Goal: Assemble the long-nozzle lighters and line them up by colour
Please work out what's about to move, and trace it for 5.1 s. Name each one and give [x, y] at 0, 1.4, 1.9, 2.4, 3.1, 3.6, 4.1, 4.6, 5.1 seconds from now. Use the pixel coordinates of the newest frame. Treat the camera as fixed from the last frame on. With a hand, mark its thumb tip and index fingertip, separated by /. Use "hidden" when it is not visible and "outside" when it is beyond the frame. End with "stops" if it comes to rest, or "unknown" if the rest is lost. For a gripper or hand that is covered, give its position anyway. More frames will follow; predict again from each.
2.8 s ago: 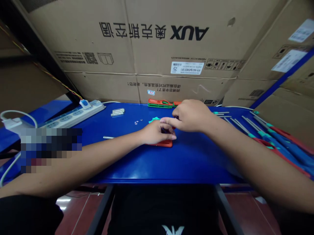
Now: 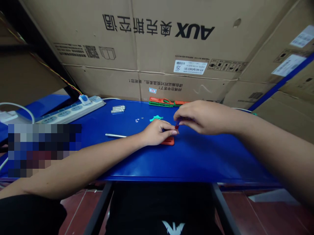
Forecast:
orange long-nozzle lighter: [164, 142] [163, 140] [153, 141] [152, 141] [152, 141] [159, 139] [159, 132] [167, 124] [226, 143]
small screwdriver: [177, 125] [174, 129] [174, 130] [173, 130] [174, 129] [184, 121] stops
left hand: [177, 132]/[177, 136] [168, 149]/[166, 141] [145, 149]/[154, 138] [141, 149]/[153, 138] [141, 149]/[153, 139] [149, 141]/[162, 135] [156, 131]/[161, 128] [178, 184]/[175, 175] [176, 178]/[174, 171]
right hand: [181, 125]/[177, 125] [167, 124]/[182, 127] [170, 127]/[181, 128] [165, 121]/[182, 127] [169, 118]/[186, 128] [189, 121]/[192, 124] [167, 140]/[162, 127] [173, 133]/[169, 123] [232, 150]/[231, 142]

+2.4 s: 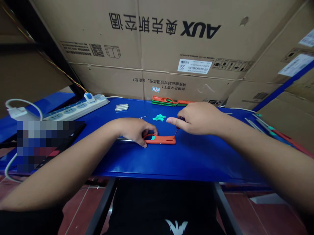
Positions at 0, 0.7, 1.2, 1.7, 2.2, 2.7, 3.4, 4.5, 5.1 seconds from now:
orange long-nozzle lighter: [155, 140] [155, 140] [162, 138] [164, 131] [173, 123] [235, 145] [255, 150] hidden [245, 145]
small screwdriver: [177, 129] [178, 128] [187, 121] stops
left hand: [145, 147]/[156, 137] [145, 147]/[156, 138] [152, 139]/[165, 134] [159, 130]/[164, 127] [182, 182]/[178, 174] [180, 176]/[177, 169] [177, 169]/[177, 165] [158, 109]/[156, 111] [153, 101]/[153, 100]
right hand: [169, 120]/[186, 126] [173, 117]/[189, 127] [192, 121]/[195, 124] [170, 138]/[165, 126] [176, 132]/[173, 122] [235, 151]/[234, 142] [255, 155]/[256, 152] [212, 96]/[212, 100] [221, 117]/[219, 116]

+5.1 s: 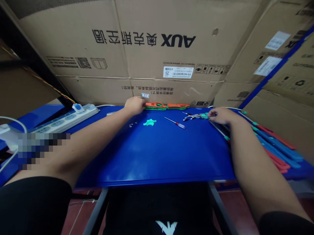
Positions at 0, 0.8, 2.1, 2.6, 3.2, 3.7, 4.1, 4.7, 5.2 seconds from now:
orange lighter casing half: [156, 105] [163, 139] [154, 139] [148, 141] [152, 142] [152, 142] [154, 141] stops
metal nozzle with wires: [206, 116] [205, 101] [164, 162] [165, 151] [161, 142] [161, 142] [165, 142] [177, 145] [176, 145]
left hand: [143, 107]/[144, 106] [145, 137]/[147, 138] [150, 161]/[151, 161] [152, 144]/[152, 143] [149, 145]/[153, 141] [150, 146]/[155, 141] [149, 146]/[155, 141] [148, 146]/[156, 142] [154, 146]/[156, 141]
right hand: [210, 118]/[208, 117] [207, 103]/[205, 102] [163, 159]/[157, 156] [159, 146]/[154, 143] [161, 139]/[155, 140] [159, 140]/[154, 142] [161, 145]/[161, 143] [168, 155]/[169, 155] [171, 151]/[169, 146]

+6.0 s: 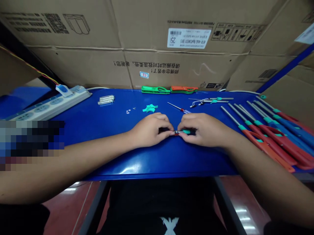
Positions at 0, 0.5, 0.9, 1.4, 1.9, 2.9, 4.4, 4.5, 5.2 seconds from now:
orange lighter casing half: [169, 132] [168, 132] [162, 130] [162, 130] [162, 129] [164, 129] [169, 129] [169, 129] [166, 129]
metal nozzle with wires: [186, 132] [183, 133] [184, 131] [178, 131] [178, 131] [182, 130] stops
left hand: [174, 134]/[175, 133] [175, 135]/[175, 135] [165, 128]/[168, 124] [159, 132]/[162, 132] [160, 131]/[160, 131] [162, 125]/[161, 127] [167, 130]/[166, 132] [167, 130]/[166, 131] [162, 132]/[164, 133]
right hand: [182, 135]/[179, 134] [180, 136]/[176, 136] [180, 134]/[176, 134] [178, 132]/[175, 133] [178, 129]/[176, 132] [178, 132]/[178, 132] stops

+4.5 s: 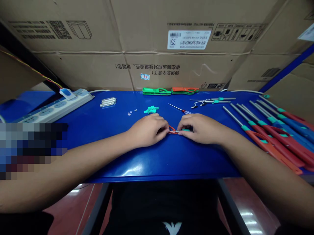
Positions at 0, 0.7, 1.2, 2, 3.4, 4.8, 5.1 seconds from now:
metal nozzle with wires: [186, 131] [185, 131] [184, 130] [179, 127] [193, 124] [185, 129] [185, 127]
left hand: [168, 132]/[167, 133] [164, 133]/[165, 135] [163, 131]/[163, 130] [165, 128]/[164, 129] [163, 127]/[170, 125] [168, 131]/[171, 133] [170, 130]/[172, 132]
right hand: [180, 133]/[178, 133] [179, 133]/[177, 133] [176, 134]/[174, 130] [170, 130]/[171, 132] [171, 138]/[169, 138] [177, 130]/[174, 131] [178, 130]/[177, 131]

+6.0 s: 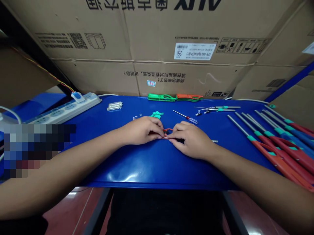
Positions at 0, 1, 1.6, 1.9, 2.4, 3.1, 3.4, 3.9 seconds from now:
metal nozzle with wires: [181, 138] [180, 138] [185, 138] [185, 139] [184, 138] [186, 137] stops
right hand: [170, 139]/[165, 139] [172, 140]/[168, 141] [179, 138]/[175, 139] [178, 138]/[173, 139] [178, 140]/[176, 139] [179, 140]/[178, 138] stops

